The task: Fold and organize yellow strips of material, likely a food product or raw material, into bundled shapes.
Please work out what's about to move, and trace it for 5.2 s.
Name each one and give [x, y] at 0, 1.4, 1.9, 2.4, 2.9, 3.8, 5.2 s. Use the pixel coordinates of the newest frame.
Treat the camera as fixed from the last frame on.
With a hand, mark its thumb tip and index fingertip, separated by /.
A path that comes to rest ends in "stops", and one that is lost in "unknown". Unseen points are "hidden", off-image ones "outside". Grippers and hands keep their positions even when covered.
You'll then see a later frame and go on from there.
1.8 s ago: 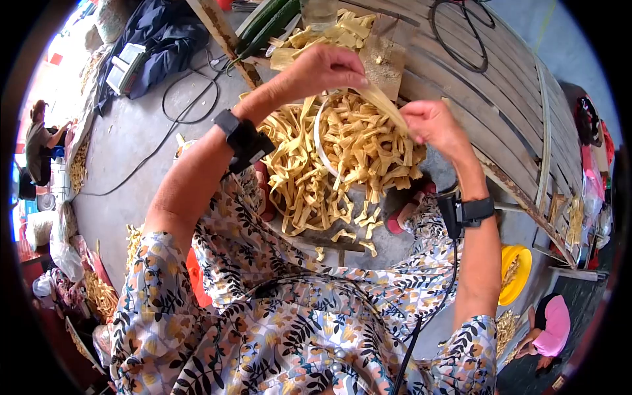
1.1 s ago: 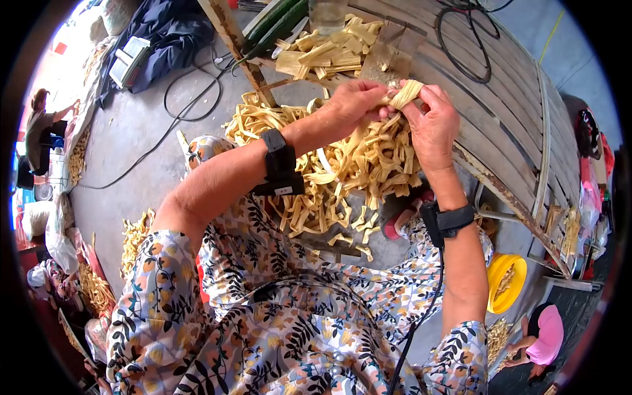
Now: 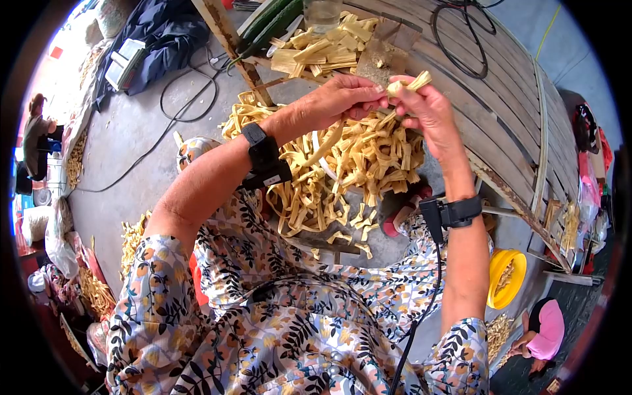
long yellow tofu skin strip: [391, 92] [396, 40] [381, 70] [391, 113] [387, 106] [422, 106] [392, 110]
left hand: [382, 91]/[387, 106] [382, 39]/[377, 38] [381, 76]/[378, 73] [370, 113]/[367, 108] [385, 113]/[397, 135] [387, 100]/[388, 117] [389, 114]/[396, 142]
right hand: [400, 89]/[399, 84] [412, 41]/[412, 45] [402, 95]/[406, 105] [403, 109]/[401, 112] [379, 110]/[374, 93] [401, 104]/[394, 90] [380, 121]/[376, 98]

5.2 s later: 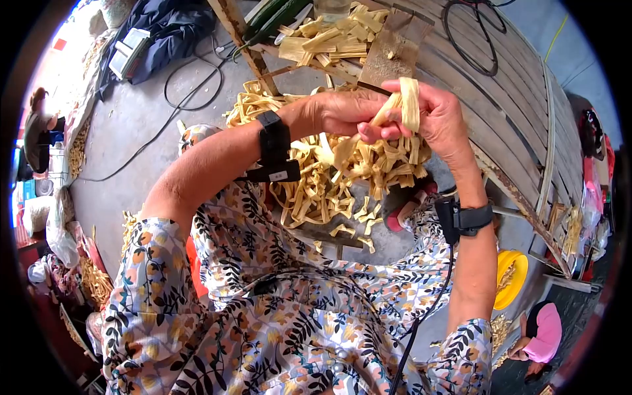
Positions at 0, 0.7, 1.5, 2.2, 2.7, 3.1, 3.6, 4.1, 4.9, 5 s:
long yellow tofu skin strip: [405, 102] [401, 98] [407, 91] [406, 44] [400, 29] [399, 61] [406, 95] [392, 96] [399, 102] [399, 100]
left hand: [401, 106]/[408, 135] [403, 90]/[396, 91] [395, 88]/[393, 107] [380, 38]/[374, 47] [379, 24]/[376, 26] [386, 54]/[388, 56] [393, 98]/[393, 97] [386, 83]/[388, 89] [400, 106]/[412, 127] [399, 100]/[412, 117]
right hand: [392, 112]/[388, 89] [393, 101]/[392, 100] [410, 89]/[404, 86] [435, 46]/[432, 50] [422, 35]/[422, 39] [424, 73]/[426, 74] [419, 86]/[415, 86] [430, 119]/[390, 124] [390, 108]/[388, 87] [391, 107]/[394, 84]

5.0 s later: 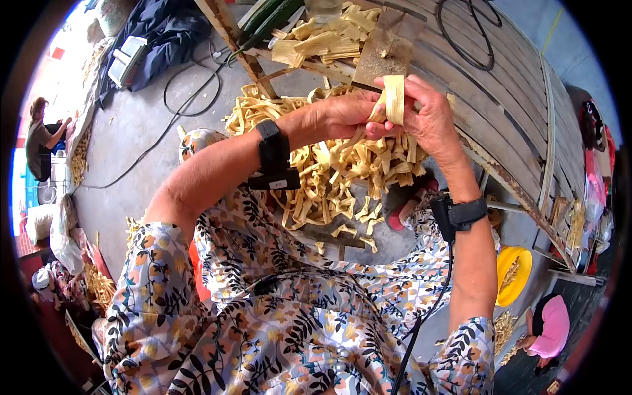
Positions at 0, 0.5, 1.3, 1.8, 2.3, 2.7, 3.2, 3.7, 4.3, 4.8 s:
long yellow tofu skin strip: [392, 99] [399, 89] [403, 91] [395, 88] [393, 59] [397, 26] [379, 47] [405, 100] [414, 95] [406, 86]
left hand: [392, 99]/[406, 115] [402, 96]/[387, 102] [394, 85]/[397, 100] [376, 82]/[378, 101] [376, 59]/[373, 71] [375, 22]/[375, 30] [368, 50]/[371, 54] [380, 102]/[385, 91] [393, 88]/[400, 102] [393, 80]/[398, 87]
right hand: [384, 105]/[387, 83] [393, 97]/[395, 90] [416, 84]/[414, 80] [404, 89]/[400, 81] [421, 56]/[417, 57] [425, 29]/[422, 34] [415, 69]/[418, 75] [423, 89]/[422, 93] [406, 96]/[387, 88] [402, 88]/[408, 71]

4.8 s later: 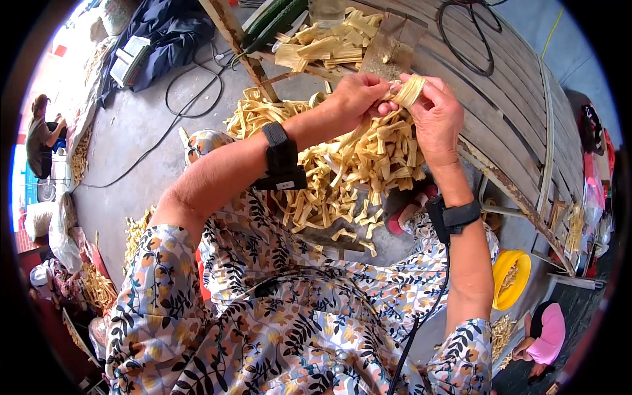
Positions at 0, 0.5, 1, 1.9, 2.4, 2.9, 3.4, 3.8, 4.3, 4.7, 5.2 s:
long yellow tofu skin strip: [407, 92] [398, 94] [385, 99] [396, 90] [392, 84] [400, 36] [375, 38] [399, 87] [405, 111] [401, 102] [401, 103]
left hand: [393, 85]/[399, 92] [400, 101]/[391, 97] [386, 87]/[388, 91] [387, 94]/[385, 107] [378, 90]/[379, 99] [381, 35]/[379, 37] [368, 45]/[369, 48] [392, 90]/[391, 86] [389, 108]/[394, 103] [409, 79]/[405, 83] [408, 107]/[422, 132]
right hand: [403, 93]/[408, 76] [393, 104]/[394, 102] [395, 102]/[395, 94] [400, 93]/[399, 84] [413, 77]/[412, 80] [423, 36]/[423, 45] [429, 61]/[426, 69] [431, 82]/[432, 76] [413, 92]/[406, 95] [404, 115]/[387, 117] [391, 111]/[387, 91]

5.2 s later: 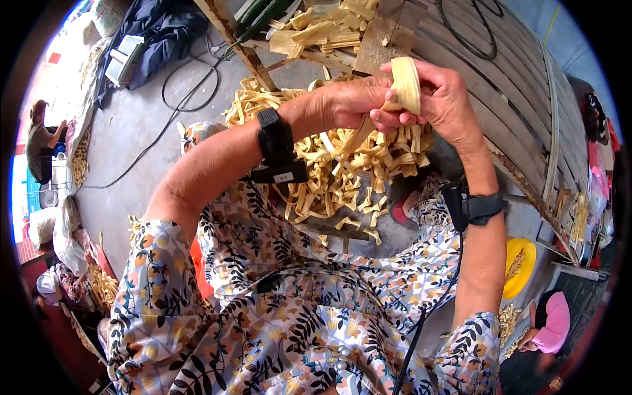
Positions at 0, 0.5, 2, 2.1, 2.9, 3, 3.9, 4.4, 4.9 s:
long yellow tofu skin strip: [404, 85] [404, 77] [401, 62] [400, 58] [397, 15] [397, 14] [399, 68] [407, 97] [403, 84]
left hand: [412, 89]/[426, 115] [403, 64]/[399, 82] [380, 60]/[377, 81] [380, 57]/[378, 79] [376, 10]/[370, 23] [377, 10]/[372, 23] [398, 73]/[396, 76] [393, 94]/[395, 85] [390, 85]/[408, 108]
right hand: [393, 93]/[388, 73] [397, 79]/[396, 72] [431, 56]/[418, 55] [431, 51]/[419, 53] [443, 20]/[435, 26] [443, 21]/[435, 27] [412, 73]/[407, 70] [401, 89]/[399, 100] [389, 83]/[382, 73]

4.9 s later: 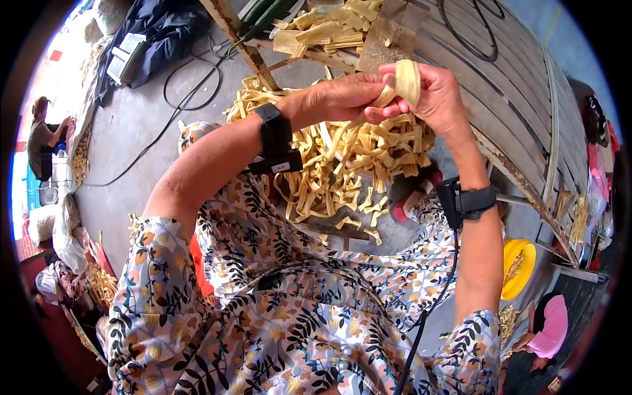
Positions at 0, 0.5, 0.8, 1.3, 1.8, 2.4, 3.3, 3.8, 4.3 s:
long yellow tofu skin strip: [405, 83] [404, 71] [397, 70] [413, 68] [403, 78] [399, 27] [400, 15] [368, 9] [394, 81]
yellow tofu skin knot: hidden hidden hidden hidden hidden hidden hidden [429, 42] [421, 95]
left hand: [393, 84]/[410, 107] [395, 55]/[399, 64] [401, 74]/[393, 70] [402, 66]/[401, 83] [392, 75]/[390, 91] [377, 23]/[372, 34] [381, 12]/[376, 15] [364, 10]/[363, 19] [398, 92]/[391, 99]
right hand: [391, 82]/[384, 72] [400, 75]/[397, 66] [397, 76]/[394, 73] [445, 56]/[443, 52] [414, 68]/[409, 68] [451, 30]/[441, 37] [445, 24]/[437, 29] [441, 37]/[436, 50] [428, 98]/[426, 105]

